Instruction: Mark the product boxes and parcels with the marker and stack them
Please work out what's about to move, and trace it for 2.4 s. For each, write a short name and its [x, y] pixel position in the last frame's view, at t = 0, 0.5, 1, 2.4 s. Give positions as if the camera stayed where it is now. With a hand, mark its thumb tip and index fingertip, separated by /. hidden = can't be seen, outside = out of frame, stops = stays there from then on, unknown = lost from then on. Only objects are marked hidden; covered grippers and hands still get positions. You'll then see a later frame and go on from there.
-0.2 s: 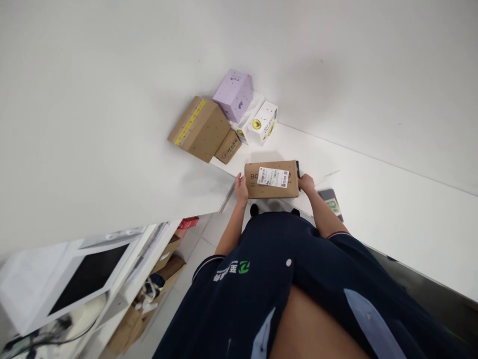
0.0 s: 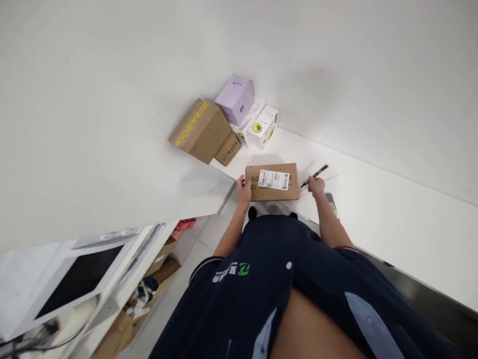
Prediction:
large brown box with wide tan tape: [273, 182] [281, 176] stops
black marker pen: [314, 177] [287, 175] [282, 175] [329, 174]
left hand: [248, 181]/[243, 174] [273, 185]/[272, 177] stops
right hand: [310, 178]/[307, 182] [278, 171]/[277, 168] [273, 172]/[272, 173] [321, 162]/[317, 165]

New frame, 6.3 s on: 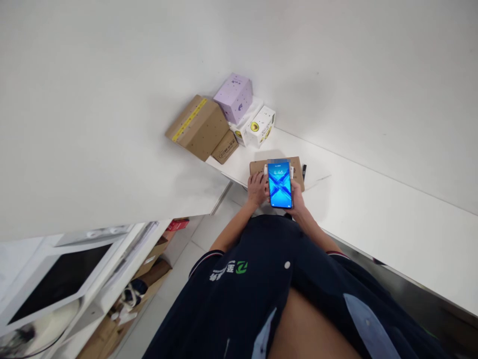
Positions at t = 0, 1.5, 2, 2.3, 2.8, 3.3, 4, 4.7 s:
large brown box with wide tan tape: [275, 170] [272, 174] [319, 164] [375, 172] [379, 173] stops
medium brown box with narrow yellow tape: [197, 127] [197, 127] [197, 127] [197, 127] [197, 127] [203, 128] [201, 127] [270, 175]
smartphone in a dark and green case: [280, 184] [329, 207] stops
left hand: [269, 183]/[269, 175] [257, 179]/[249, 174] [286, 177]/[282, 159] [330, 180]/[332, 160] [286, 179]/[286, 171] [199, 135]/[175, 117] [207, 153]/[175, 123] [256, 179]/[243, 167]
right hand: [288, 177]/[273, 179] [291, 180]/[291, 177] [328, 189]/[331, 183] [366, 201]/[374, 197] [351, 189]/[356, 190] [305, 190]/[307, 188] [299, 195]/[301, 194] [298, 190]/[298, 191]

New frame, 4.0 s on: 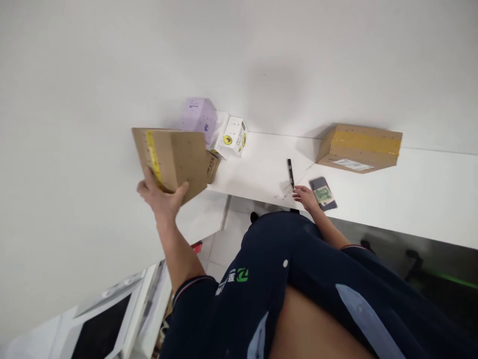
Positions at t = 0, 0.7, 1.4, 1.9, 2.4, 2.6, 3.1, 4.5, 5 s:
medium brown box with narrow yellow tape: [172, 163] [259, 181] [259, 181] [263, 188] [268, 200] [268, 198] [261, 181] [275, 178] [275, 175]
black marker pen: [291, 174] [291, 174] [291, 174] [291, 174] [291, 174] [291, 174] [291, 174] hidden [295, 189]
left hand: [187, 183]/[146, 167] [246, 189]/[231, 181] [247, 184]/[237, 179] [239, 190]/[237, 186] [251, 206]/[248, 199] [254, 207]/[245, 194] [250, 198]/[239, 187] [271, 194]/[272, 188] [272, 193]/[273, 187]
right hand: [293, 190]/[295, 188] [290, 186]/[291, 186] [274, 174]/[277, 169] [278, 182]/[280, 174] [287, 196]/[287, 193] [289, 194]/[287, 187] [285, 191]/[282, 181] unknown

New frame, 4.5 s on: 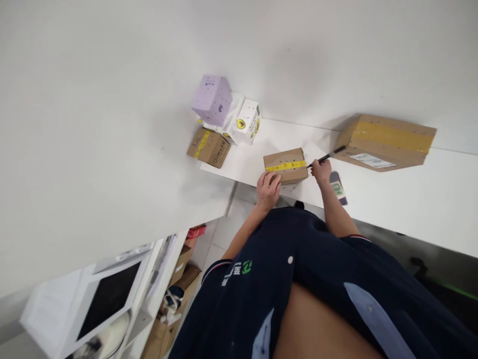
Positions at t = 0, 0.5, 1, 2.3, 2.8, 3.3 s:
black marker pen: hidden [310, 175] [301, 176] [309, 164] hidden hidden

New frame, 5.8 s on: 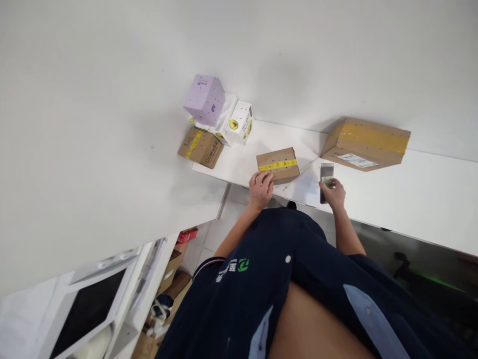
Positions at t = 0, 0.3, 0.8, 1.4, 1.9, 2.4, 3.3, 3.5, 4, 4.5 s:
medium brown box with narrow yellow tape: [278, 167] [277, 166] [262, 170] [252, 172] [388, 121] [412, 116] [398, 114] stops
small brown box with yellow tape: [201, 147] [201, 147] [201, 147] [201, 147] [201, 147] [201, 147] [238, 163] [249, 166] [263, 169] [261, 170]
black marker pen: hidden hidden [287, 153] [287, 153] [287, 153] [287, 153] [269, 164] [273, 167] [296, 166] [284, 165]
left hand: [271, 182]/[272, 175] [269, 183]/[271, 176] [248, 187]/[247, 182] [232, 188]/[228, 184] [227, 174]/[224, 167] [199, 153]/[189, 151] [237, 167]/[222, 155] [248, 172]/[237, 155] [256, 170]/[242, 156] [254, 174]/[240, 168]

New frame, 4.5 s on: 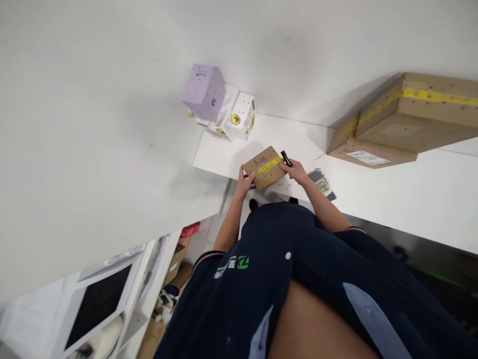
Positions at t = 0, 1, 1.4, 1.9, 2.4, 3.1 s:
black marker pen: [289, 165] [296, 177] [296, 178] [304, 171] [293, 168] [279, 179]
left hand: [256, 172]/[242, 165] [259, 180]/[253, 171] [252, 180]/[251, 175] [257, 181]/[254, 177] [257, 178]/[255, 175] [259, 174]/[252, 168]
right hand: [280, 165]/[280, 163] [284, 174]/[286, 171] [288, 179]/[287, 172] [296, 169]/[297, 165] [291, 160]/[282, 166] [269, 177]/[267, 175]

